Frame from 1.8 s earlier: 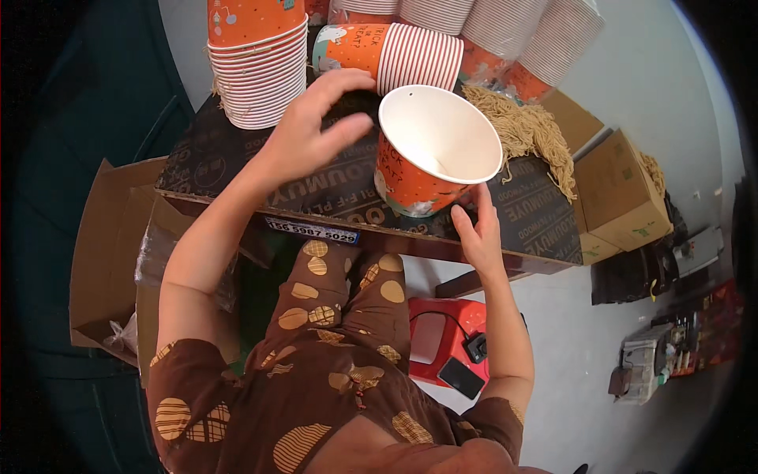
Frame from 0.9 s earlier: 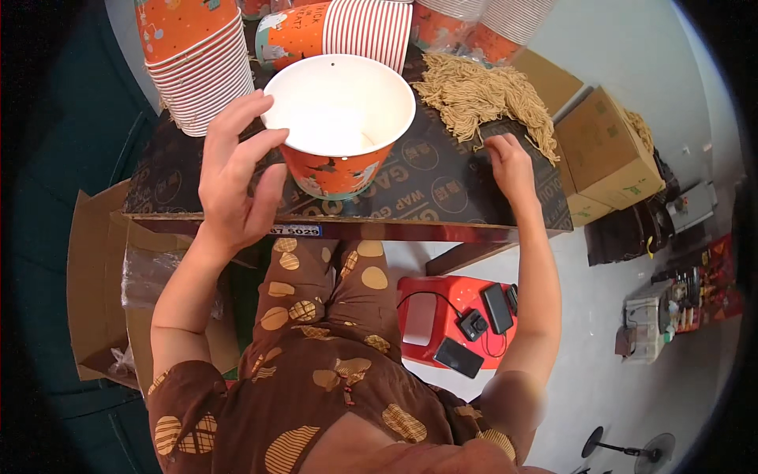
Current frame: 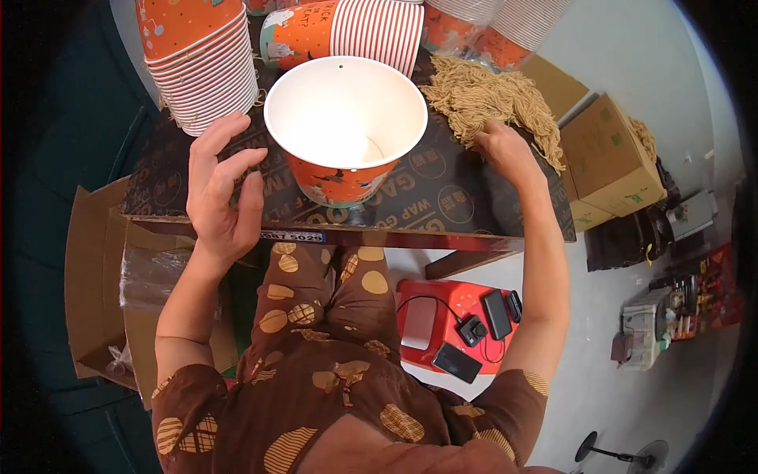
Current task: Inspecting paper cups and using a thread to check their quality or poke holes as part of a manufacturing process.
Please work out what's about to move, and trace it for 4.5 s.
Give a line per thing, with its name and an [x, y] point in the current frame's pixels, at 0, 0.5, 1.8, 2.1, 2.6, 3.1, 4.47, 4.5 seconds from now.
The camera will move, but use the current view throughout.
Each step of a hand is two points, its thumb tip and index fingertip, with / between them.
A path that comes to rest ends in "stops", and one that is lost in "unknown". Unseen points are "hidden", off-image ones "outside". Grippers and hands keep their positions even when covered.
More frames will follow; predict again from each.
orange paper cup with white inside: [345, 133] [345, 133] [306, 304] [314, 307] [310, 305] stops
piece of tan twine: hidden [469, 156] [359, 303] [351, 321] [340, 308] stops
left hand: [250, 169]/[259, 149] [254, 181]/[262, 156] [279, 281]/[281, 277] [303, 301]/[306, 294] [313, 316]/[316, 309] [316, 319]/[320, 312] [336, 306]/[339, 309] [337, 307]/[339, 310]
right hand: [484, 145]/[484, 143] [442, 207]/[444, 203] [362, 304]/[361, 304] [349, 309]/[353, 312] [347, 312]/[353, 313] [345, 314]/[350, 313] stops

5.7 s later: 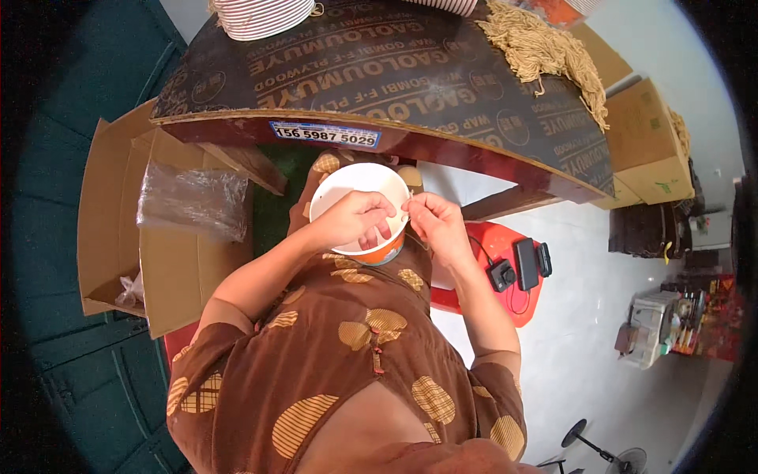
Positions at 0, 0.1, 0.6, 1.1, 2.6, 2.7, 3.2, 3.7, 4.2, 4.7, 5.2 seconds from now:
piece of tan twine: [405, 213] [404, 214] [408, 213] [398, 225] [395, 216] [393, 217] [415, 243] [400, 209] [395, 209] [399, 202] [410, 200]
left hand: [386, 212]/[392, 216] [394, 221]/[397, 221] [376, 222]/[379, 217] [389, 237]/[391, 230] [377, 209]/[387, 212] [377, 213]/[389, 215] [388, 216]/[393, 227] [390, 213]/[386, 219] [386, 207]/[381, 208] [391, 196]/[395, 204] [404, 199]/[401, 211]
right hand: [409, 204]/[403, 211] [411, 203]/[402, 209] [427, 210]/[418, 205] [398, 214]/[401, 225] [400, 211]/[407, 220] [399, 208]/[407, 220] [408, 209]/[405, 229] [401, 206]/[408, 220] [398, 208]/[403, 220] [396, 210]/[402, 220] [411, 203]/[412, 212]

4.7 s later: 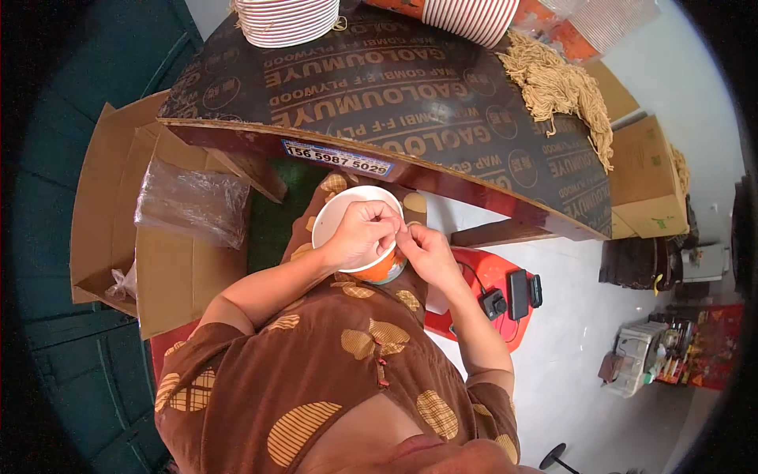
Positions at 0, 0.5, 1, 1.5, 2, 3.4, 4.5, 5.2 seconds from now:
orange paper cup with white inside: [360, 235] [372, 233] [370, 233] [353, 230] [240, 248] [400, 40] [399, 33] [410, 28]
piece of tan twine: [402, 228] [413, 227] [413, 222] [404, 215] [363, 215] [463, 144] [456, 143] [451, 141]
left hand: [395, 221]/[398, 229] [408, 225]/[404, 237] [411, 242]/[414, 240] [374, 217]/[370, 222] [237, 239]/[230, 241] [479, 76]/[468, 72] [475, 80]/[468, 76] [469, 67]/[461, 65]
right hand: [398, 234]/[403, 245] [414, 230]/[413, 239] [412, 225]/[414, 233] [432, 210]/[431, 217] [457, 194]/[454, 205] [527, 140]/[523, 145] [519, 153]/[516, 160] [504, 156]/[501, 161]

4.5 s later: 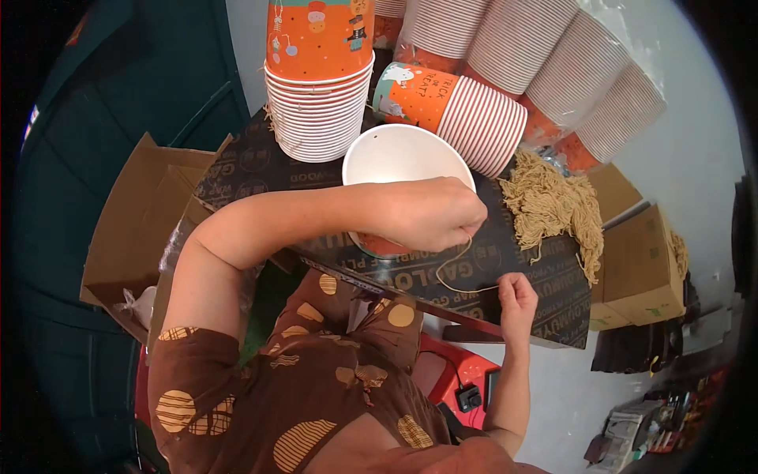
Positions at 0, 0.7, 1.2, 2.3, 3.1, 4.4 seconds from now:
orange paper cup with white inside: [403, 187] [411, 187] [412, 190] [412, 193] [419, 196] [419, 198]
piece of tan twine: [442, 277] [437, 277] [459, 255] [466, 228] [480, 248] [477, 272]
left hand: [459, 238]/[454, 234] [456, 226]/[450, 222] [463, 228]/[458, 222] [458, 186]/[451, 183] [469, 217]/[466, 219] [476, 225]/[471, 226]
right hand: [503, 280]/[499, 286] [488, 283]/[484, 286] [480, 246]/[482, 226] [474, 240]/[464, 250] [492, 234]/[491, 233] [503, 204]/[505, 193]

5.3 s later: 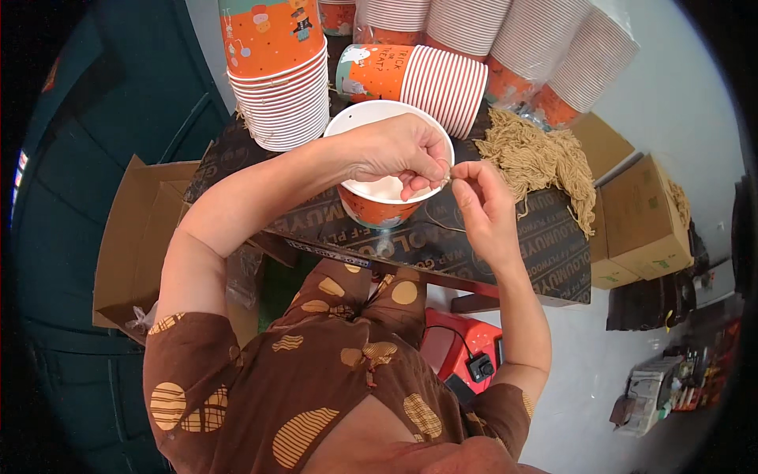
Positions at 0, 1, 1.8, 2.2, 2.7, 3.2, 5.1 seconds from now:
piece of tan twine: [431, 216] [430, 217] [435, 219] [450, 222] [456, 225] [453, 226] [446, 196]
left hand: [440, 180]/[436, 179] [440, 185]/[436, 181] [442, 181]/[446, 171] [443, 177]/[451, 169] [443, 188]/[455, 178] [443, 187]/[455, 178] [429, 165]/[452, 157]
right hand: [457, 181]/[458, 181] [457, 183]/[453, 179] [452, 181]/[451, 177] [449, 175]/[443, 177] [452, 182]/[446, 186] [447, 187]/[442, 181] [455, 206]/[456, 210]

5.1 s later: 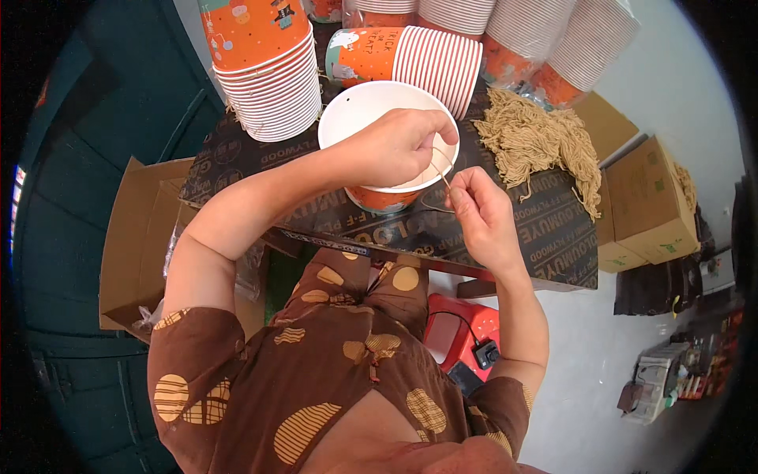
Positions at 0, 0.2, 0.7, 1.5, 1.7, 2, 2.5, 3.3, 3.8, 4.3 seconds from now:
piece of tan twine: [442, 180] [443, 179] [440, 183] [454, 173] [458, 178] [456, 176] [448, 185] [445, 176] stops
left hand: [423, 148]/[447, 139] [422, 147]/[444, 138] [424, 151]/[442, 142] [429, 151]/[433, 150] [432, 151]/[433, 152] [434, 154]/[431, 153] [433, 155]/[431, 155] [424, 159]/[420, 153] [423, 173]/[420, 168] [423, 177]/[426, 169]
right hand: [452, 190]/[453, 195] [453, 189]/[452, 192] [447, 173]/[448, 170] [465, 190]/[469, 176] [466, 182]/[471, 167] [461, 192]/[464, 178] [451, 187]/[450, 178] [449, 179]/[452, 177] stops

